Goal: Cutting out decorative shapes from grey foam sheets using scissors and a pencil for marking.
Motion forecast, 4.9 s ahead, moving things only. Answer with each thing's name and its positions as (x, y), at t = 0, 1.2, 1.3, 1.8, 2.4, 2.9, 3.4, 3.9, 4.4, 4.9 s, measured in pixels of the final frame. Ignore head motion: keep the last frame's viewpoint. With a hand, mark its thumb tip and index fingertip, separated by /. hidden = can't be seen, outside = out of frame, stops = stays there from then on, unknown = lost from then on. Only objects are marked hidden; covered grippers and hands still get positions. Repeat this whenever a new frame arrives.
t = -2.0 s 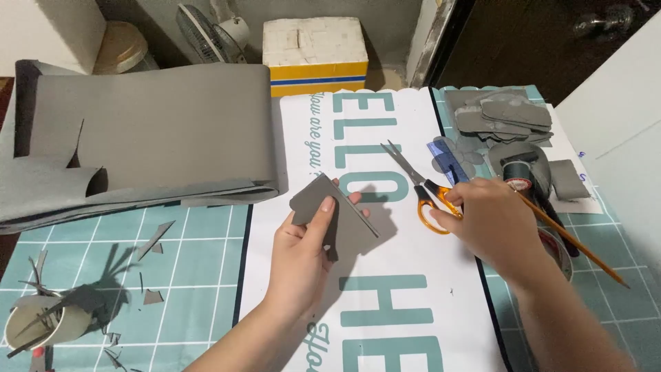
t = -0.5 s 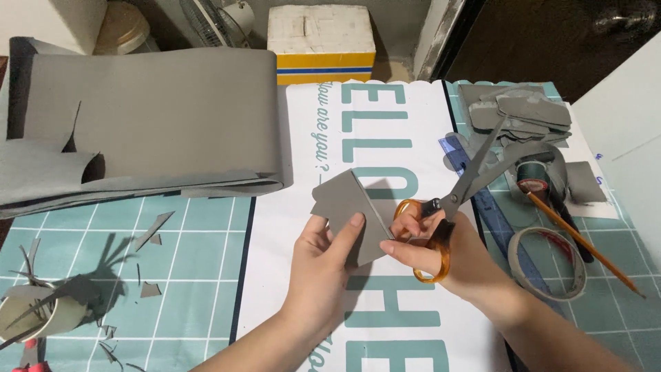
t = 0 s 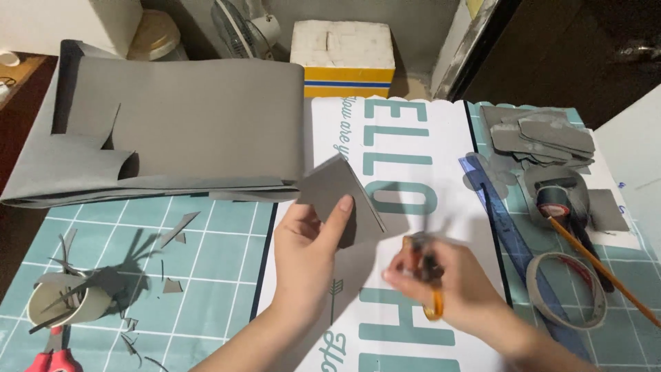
orange-handled scissors: (426, 258) (404, 259) (402, 262) (403, 261) (402, 261) (400, 258) stops
rectangular grey foam piece: (344, 202) (335, 185) (334, 184) (342, 188) (341, 189) (339, 187) (336, 186) (334, 184) (332, 185) (343, 192)
grey cat-ear foam cutout: (308, 188) (295, 170) (293, 170) (303, 174) (301, 174) (302, 172) (297, 172) (294, 170) (293, 170) (307, 175)
left hand: (346, 202)/(321, 234) (361, 214)/(342, 198) (361, 214)/(343, 196) (368, 221)/(331, 225) (370, 221)/(343, 215) (369, 221)/(345, 214) (366, 218)/(343, 210) (365, 216)/(327, 222) (363, 216)/(309, 230) (374, 225)/(319, 233)
right hand: (386, 277)/(409, 277) (388, 295)/(406, 293) (386, 299)/(406, 298) (388, 295)/(406, 299) (389, 292)/(405, 299) (388, 288)/(405, 306) (387, 279)/(402, 305) (388, 282)/(406, 302) (386, 286)/(411, 302) (390, 280)/(412, 303)

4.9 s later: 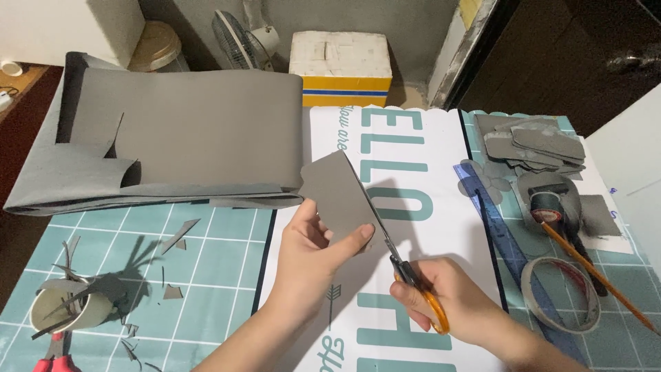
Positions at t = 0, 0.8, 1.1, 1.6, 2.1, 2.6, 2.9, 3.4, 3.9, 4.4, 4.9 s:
orange-handled scissors: (397, 260) (393, 260) (394, 260) (400, 259) (497, 231) (492, 230) (459, 226) (419, 265) (410, 265) stops
rectangular grey foam piece: (342, 198) (341, 199) (341, 199) (337, 194) (388, 235) (388, 248) (367, 226) (329, 204) (356, 225) (370, 238) (368, 236)
grey cat-ear foam cutout: (307, 182) (305, 182) (306, 182) (299, 179) (361, 214) (358, 230) (325, 209) (285, 191) (310, 205) (329, 213) (328, 212)
left hand: (371, 230)/(318, 238) (370, 229)/(320, 238) (369, 229)/(312, 239) (365, 225)/(338, 223) (414, 268)/(402, 241) (394, 242)/(397, 240) (361, 216)/(362, 225) (323, 194)/(325, 208) (349, 210)/(352, 218) (367, 222)/(369, 231) (365, 220)/(368, 230)
right hand: (388, 284)/(410, 307) (385, 290)/(396, 301) (388, 290)/(396, 300) (388, 275)/(409, 313) (410, 260)/(449, 261) (409, 261)/(447, 263) (405, 274)/(438, 284) (412, 303)/(456, 318) (400, 296)/(440, 322) (388, 288)/(412, 311) (401, 299)/(406, 308)

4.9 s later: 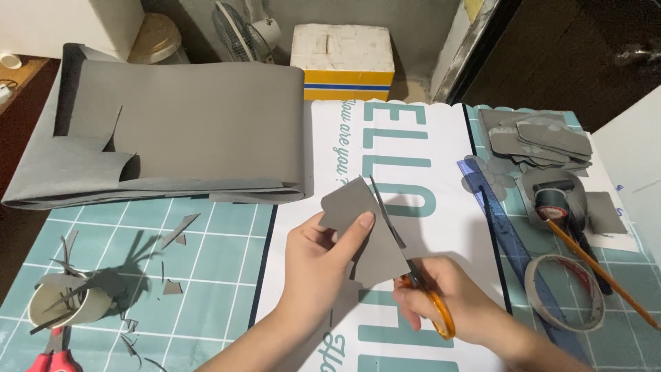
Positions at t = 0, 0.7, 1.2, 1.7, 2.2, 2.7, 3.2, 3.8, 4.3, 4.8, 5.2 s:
orange-handled scissors: (409, 263) (408, 263) (405, 263) (405, 260) (407, 266) (432, 210) (418, 206) stops
rectangular grey foam piece: (370, 234) (368, 233) (367, 233) (373, 237) (372, 236) (397, 271) (420, 295) (412, 232) (404, 237) (405, 226) (447, 181)
grey cat-ear foam cutout: (328, 209) (328, 208) (326, 206) (334, 209) (333, 208) (364, 252) (383, 258) (390, 221) (393, 220) (405, 208) (454, 161)
thin grey foam offcut strip: hidden hidden hidden hidden hidden (424, 224) (424, 224) hidden hidden hidden (405, 232)
left hand: (366, 217)/(369, 227) (366, 216)/(370, 224) (364, 215)/(366, 224) (371, 219)/(364, 239) (370, 217)/(371, 227) (407, 254)/(404, 258) (402, 290)/(435, 300) (406, 255)/(405, 238) (388, 259)/(391, 230) (366, 235)/(361, 224) (383, 234)/(382, 220)
right hand: (403, 297)/(408, 306) (386, 284)/(410, 310) (385, 280)/(417, 308) (394, 285)/(398, 302) (388, 278)/(415, 313) (447, 242)/(466, 223) (430, 260)/(437, 282) (434, 225)/(430, 234) (430, 228)/(425, 230) (441, 231)/(444, 219) (478, 190)/(486, 187)

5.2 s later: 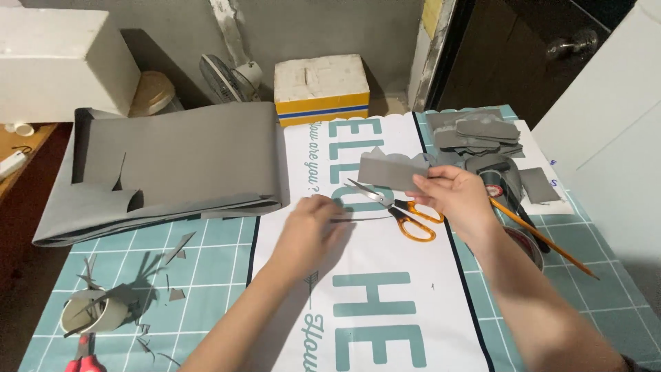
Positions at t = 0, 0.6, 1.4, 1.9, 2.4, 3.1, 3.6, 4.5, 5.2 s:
rectangular grey foam piece: (393, 175) (377, 192) (369, 203) (367, 206) (358, 217) (367, 215) (363, 217) (364, 217) (357, 252)
grey cat-ear foam cutout: (395, 158) (377, 174) (369, 184) (368, 187) (358, 198) (364, 200) (362, 202) (364, 202) (359, 241)
thin grey foam offcut strip: (359, 219) (335, 264) (60, 312) (19, 300) hidden hidden hidden hidden hidden
left hand: (345, 225)/(344, 214) (305, 270)/(308, 270) (48, 294)/(47, 290) (13, 307)/(12, 302) (118, 283)/(107, 253) (344, 216)/(344, 225) (339, 216)/(341, 222) (339, 216)/(340, 220) (330, 259)/(324, 233)
right hand: (416, 178)/(425, 176) (401, 197)/(405, 187) (395, 203)/(403, 193) (393, 205)/(400, 195) (388, 212)/(398, 208) (394, 215)/(391, 210) (395, 213)/(392, 211) (393, 227)/(391, 216) (389, 256)/(385, 235)

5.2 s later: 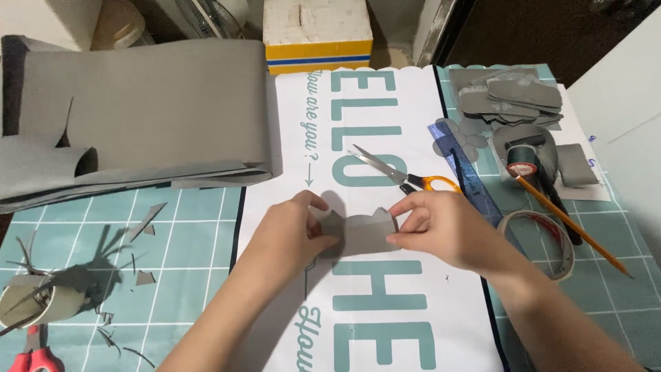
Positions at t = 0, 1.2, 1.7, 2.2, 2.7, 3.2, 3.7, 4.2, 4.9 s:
orange-handled scissors: (401, 178) (401, 178) (401, 178) (401, 178) (401, 178) (401, 178) (401, 178) (411, 187) (484, 318)
rectangular grey foam piece: (359, 237) (355, 241) (360, 242) (375, 247) (391, 308) (416, 280) (385, 329) (352, 281) (380, 278)
grey cat-ear foam cutout: (359, 220) (356, 235) stops
left hand: (327, 245)/(320, 212) (359, 276)/(352, 239) (384, 278)/(360, 251) (347, 257)/(346, 231) (380, 276)/(397, 292) (364, 276)/(400, 285) (393, 342)/(394, 307) (349, 283)/(346, 291) (359, 284)/(358, 284)
right hand: (397, 243)/(393, 217) (392, 244)/(395, 235) (396, 236)/(398, 224) (421, 186)/(420, 192) (398, 259)/(375, 234) (444, 286)/(457, 295) (406, 288)/(406, 276) (443, 213)/(456, 203) (474, 345)/(467, 356)

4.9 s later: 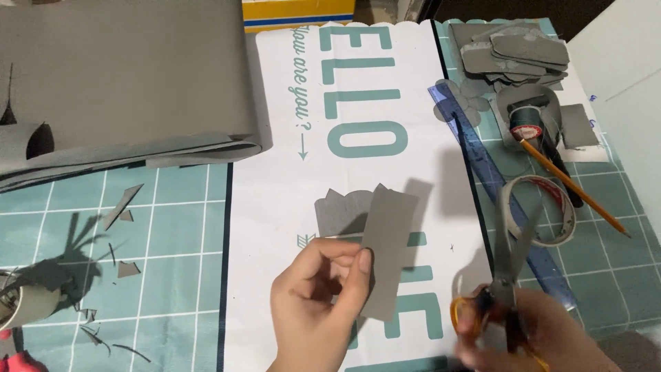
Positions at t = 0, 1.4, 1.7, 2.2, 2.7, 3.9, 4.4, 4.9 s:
orange-handled scissors: (504, 289) (443, 313) (442, 319) (439, 313) (438, 309) (435, 318) (435, 319) (439, 323)
rectangular grey foam piece: (388, 253) (409, 264) (412, 263) (405, 255) (394, 263) (390, 267) (389, 272) (397, 275)
left hand: (366, 260)/(365, 260) (384, 270)/(382, 263) (377, 268)/(374, 263) (383, 272)/(370, 259) (390, 279)/(372, 283) (390, 281)/(359, 295) (382, 263)/(373, 265) (387, 270)/(368, 282)
right hand: (479, 310)/(473, 322) (441, 371)/(481, 349) (437, 364)/(487, 348) (439, 355)/(473, 351) (439, 348)/(471, 356) (427, 351)/(459, 357) (429, 352)/(463, 358) (422, 346)/(439, 352)

